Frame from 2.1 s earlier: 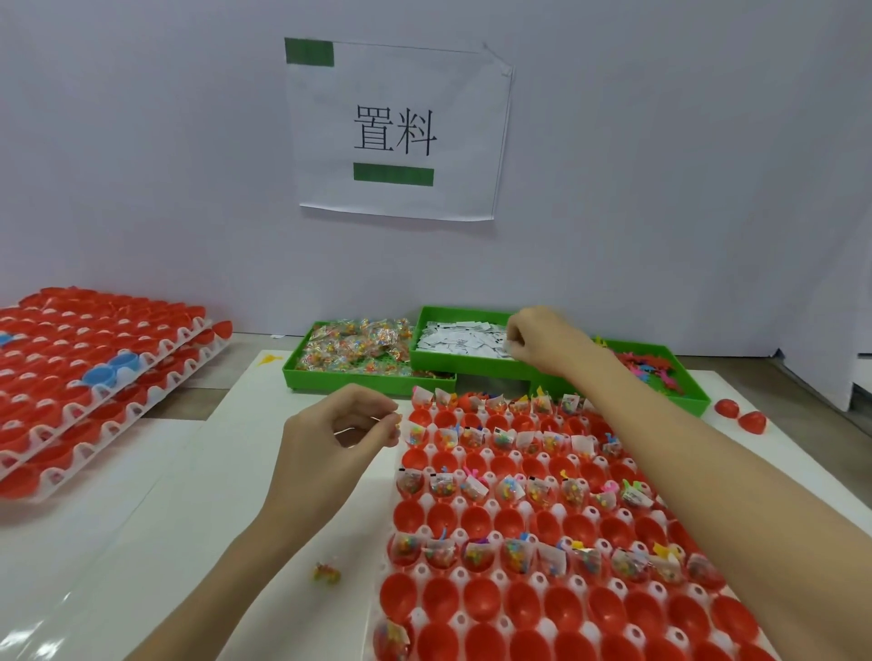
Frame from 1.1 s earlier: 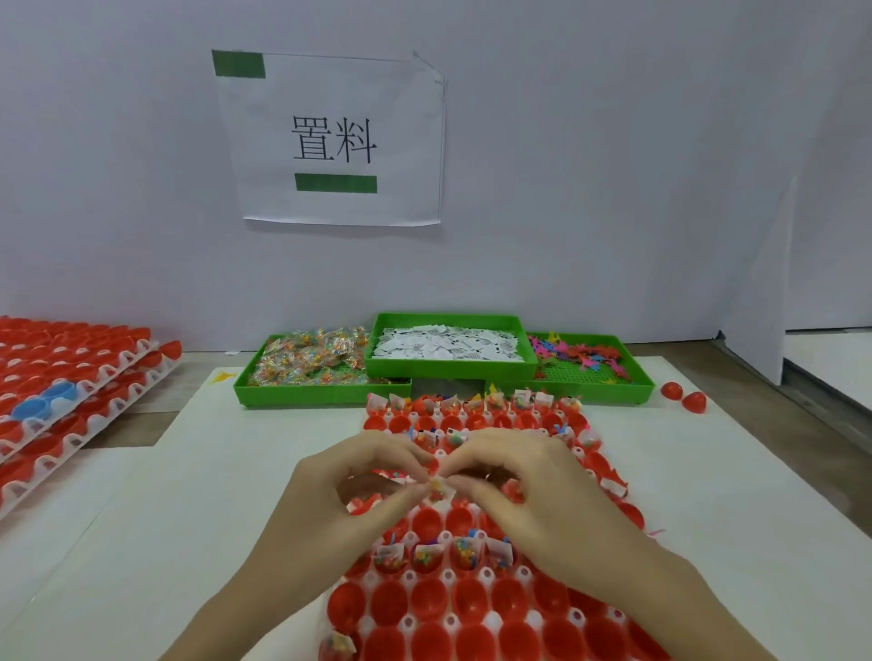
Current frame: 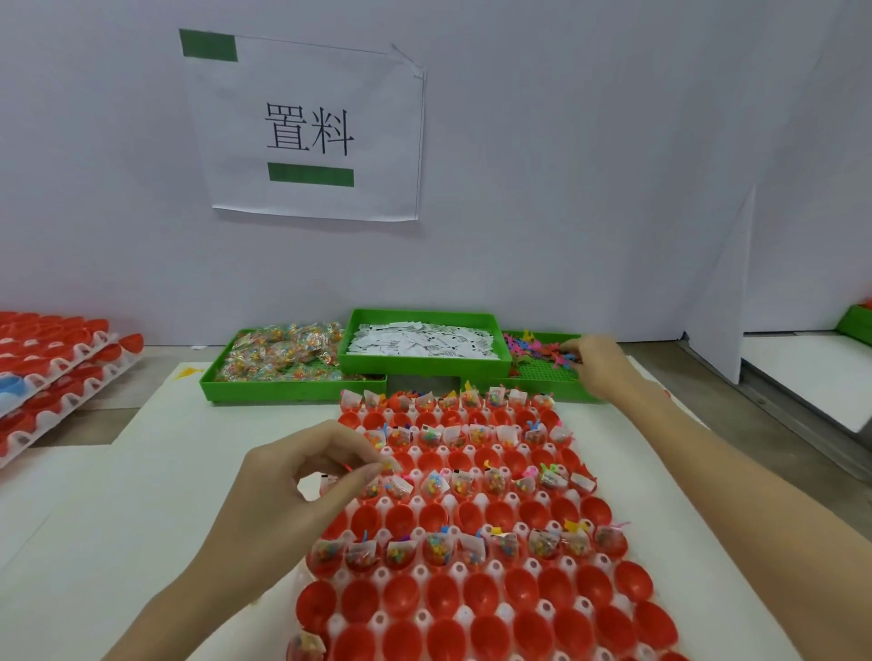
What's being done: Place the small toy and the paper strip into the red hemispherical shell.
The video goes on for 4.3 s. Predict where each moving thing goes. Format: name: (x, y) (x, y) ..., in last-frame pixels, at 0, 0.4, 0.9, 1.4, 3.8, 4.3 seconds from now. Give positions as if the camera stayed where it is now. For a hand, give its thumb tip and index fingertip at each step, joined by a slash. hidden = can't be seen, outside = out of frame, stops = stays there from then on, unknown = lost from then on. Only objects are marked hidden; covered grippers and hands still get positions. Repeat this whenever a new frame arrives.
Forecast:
clear packet of colorful pieces: (386, 466) (379, 457) (380, 461) (398, 482) (355, 647) (355, 647)
white paper strip: (388, 462) (382, 453) (383, 456) hidden (355, 639) (355, 639)
small pink toy: hidden hidden (520, 347) (413, 472) (364, 621) (364, 621)
left hand: (379, 472)/(380, 463) (371, 465)/(371, 455) (370, 462)/(367, 457) (388, 489)/(384, 469) (363, 542)/(356, 542) (284, 381)/(289, 373)
right hand: (574, 363)/(563, 350) (562, 374)/(567, 370) (529, 339)/(526, 343) (413, 452)/(402, 448) (456, 440)/(437, 459) (511, 400)/(486, 410)

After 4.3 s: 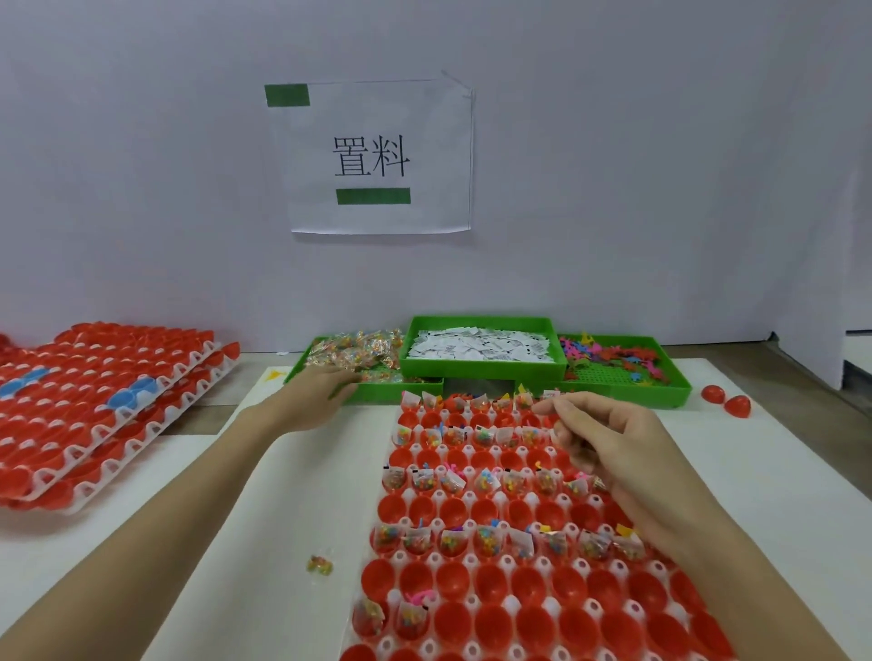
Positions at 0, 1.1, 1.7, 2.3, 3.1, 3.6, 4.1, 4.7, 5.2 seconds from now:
clear packet of colorful pieces: hidden (358, 365) (408, 414) (400, 413) (462, 463) (447, 449) (436, 446) (448, 451) (476, 486)
white paper strip: hidden hidden hidden hidden (462, 445) (450, 443) (439, 440) (453, 449) (479, 477)
small blue toy: hidden hidden hidden hidden hidden hidden hidden (583, 352) (485, 461)
left hand: (352, 383)/(356, 376) (352, 369)/(356, 358) (403, 420)/(404, 409) (397, 416)/(399, 407) (452, 462)/(451, 441) (438, 452)/(441, 432) (429, 443)/(431, 427) (441, 453)/(444, 435) (470, 487)/(472, 472)
right hand: (557, 402)/(532, 411) (561, 403)/(539, 413) (523, 336)/(522, 337) (526, 354)/(527, 355) (471, 455)/(461, 449) (613, 362)/(601, 362) (624, 375)/(646, 376) (579, 359)/(584, 350) (485, 469)/(485, 452)

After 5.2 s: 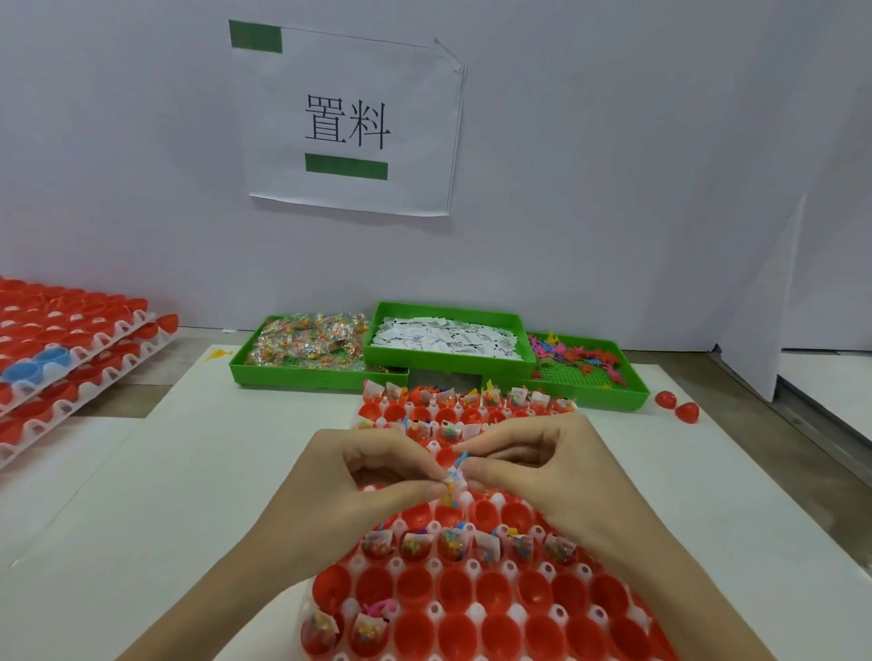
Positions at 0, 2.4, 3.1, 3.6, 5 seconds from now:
clear packet of colorful pieces: (451, 488) (416, 633) hidden hidden hidden
clear packet of colorful pieces: hidden hidden hidden (324, 345) (375, 412)
left hand: (445, 489)/(448, 473) (439, 614)/(423, 599) (308, 359)/(313, 368) (317, 356)/(325, 350) (368, 423)/(376, 406)
right hand: (460, 470)/(462, 452) (445, 508)/(447, 527) (572, 385)/(548, 398) (572, 388)/(549, 398) (492, 338)/(493, 350)

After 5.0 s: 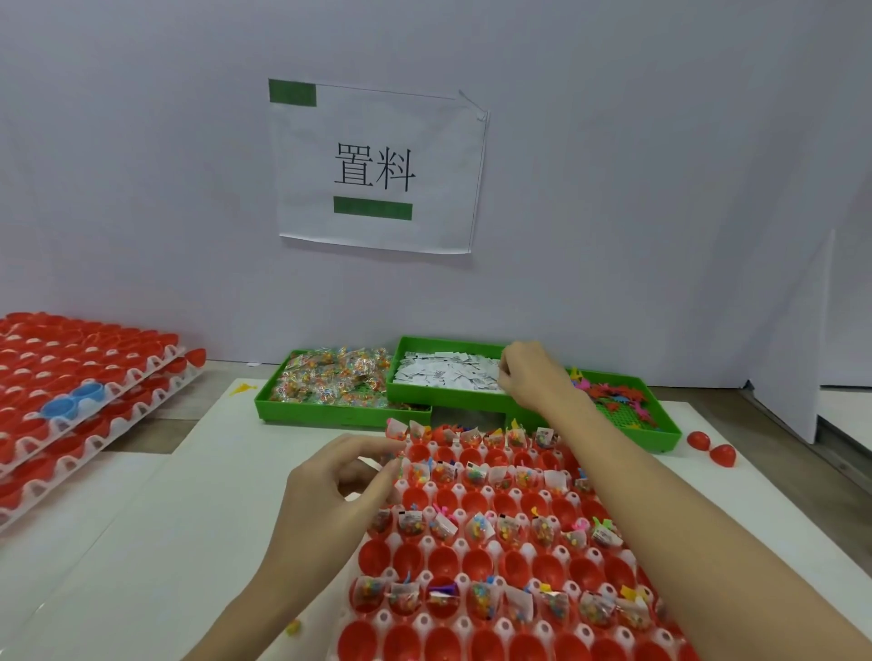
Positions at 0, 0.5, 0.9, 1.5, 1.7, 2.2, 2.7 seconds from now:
clear packet of colorful pieces: (402, 455) (413, 463) (440, 465) (471, 510) (473, 506) (457, 497) (456, 501)
white paper strip: hidden (525, 374) (490, 443) (464, 502) (464, 500) (445, 492) (443, 497)
left hand: (395, 466)/(403, 449) (409, 470)/(413, 450) (430, 476)/(430, 449) (463, 518)/(468, 479) (461, 519)/(467, 479) (452, 508)/(452, 484) (450, 511)/(452, 491)
right hand: (516, 375)/(517, 388) (526, 374)/(524, 372) (495, 444)/(493, 432) (477, 496)/(466, 496) (520, 446)/(499, 447) (637, 415)/(609, 402) (611, 374)/(610, 375)

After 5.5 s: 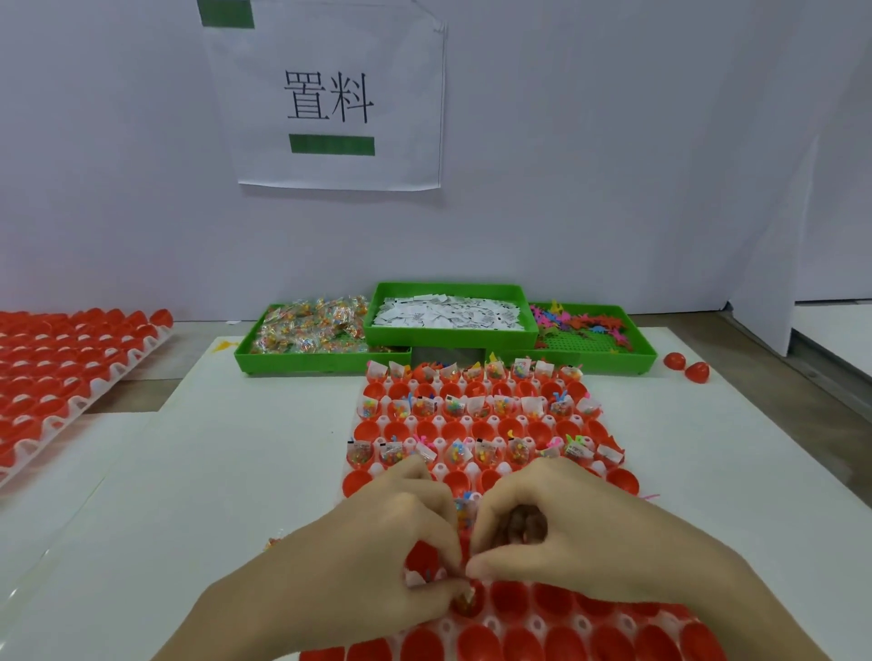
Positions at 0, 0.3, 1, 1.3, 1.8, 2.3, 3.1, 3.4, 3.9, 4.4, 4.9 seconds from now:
clear packet of colorful pieces: hidden hidden hidden hidden (309, 346) (378, 385) (378, 402) (384, 407) (386, 404) (429, 452) (443, 462)
white paper strip: hidden hidden hidden hidden hidden hidden hidden hidden (503, 310) (446, 451) (450, 462)
right hand: (464, 564)/(473, 566) (512, 404)/(503, 442) (566, 354)/(541, 385) (569, 353)/(544, 383) (573, 355)/(547, 382) (556, 371)/(539, 374) (480, 324)/(486, 324) (499, 316)/(504, 322) (501, 297)/(491, 299) (449, 444)/(438, 442) (451, 443)/(451, 448)

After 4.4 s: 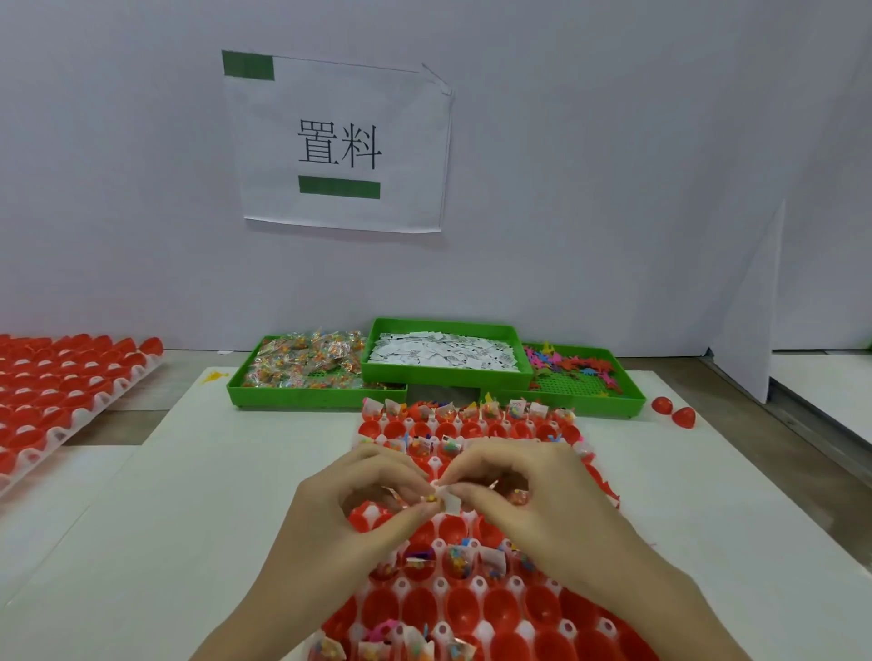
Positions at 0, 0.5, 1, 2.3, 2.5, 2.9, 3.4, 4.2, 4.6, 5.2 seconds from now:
clear packet of colorful pieces: (432, 499) (448, 510) (428, 493) (437, 495) (453, 503) (463, 518) (514, 612) (513, 645) (515, 650) (519, 657)
white paper strip: (448, 497) (454, 510) (430, 488) (436, 484) (452, 495) (466, 512) (515, 599) (515, 639) stops
small purplish toy: hidden hidden hidden (517, 413) (465, 475) hidden hidden hidden hidden hidden
left hand: (432, 506)/(430, 491) (442, 522)/(443, 489) (427, 506)/(424, 486) (435, 506)/(430, 471) (453, 517)/(446, 493) (464, 527)/(460, 502) (521, 627)/(505, 603) (527, 647)/(514, 620) outside/(516, 652) (401, 428)/(408, 443)
right hand: (451, 490)/(440, 488) (455, 491)/(454, 495) (564, 357)/(555, 361) (528, 436)/(515, 416) (476, 489)/(464, 475) (479, 511)/(461, 503) (511, 612)/(506, 592) (514, 648)/(515, 642) (512, 642)/(512, 643) (533, 479)/(529, 510)

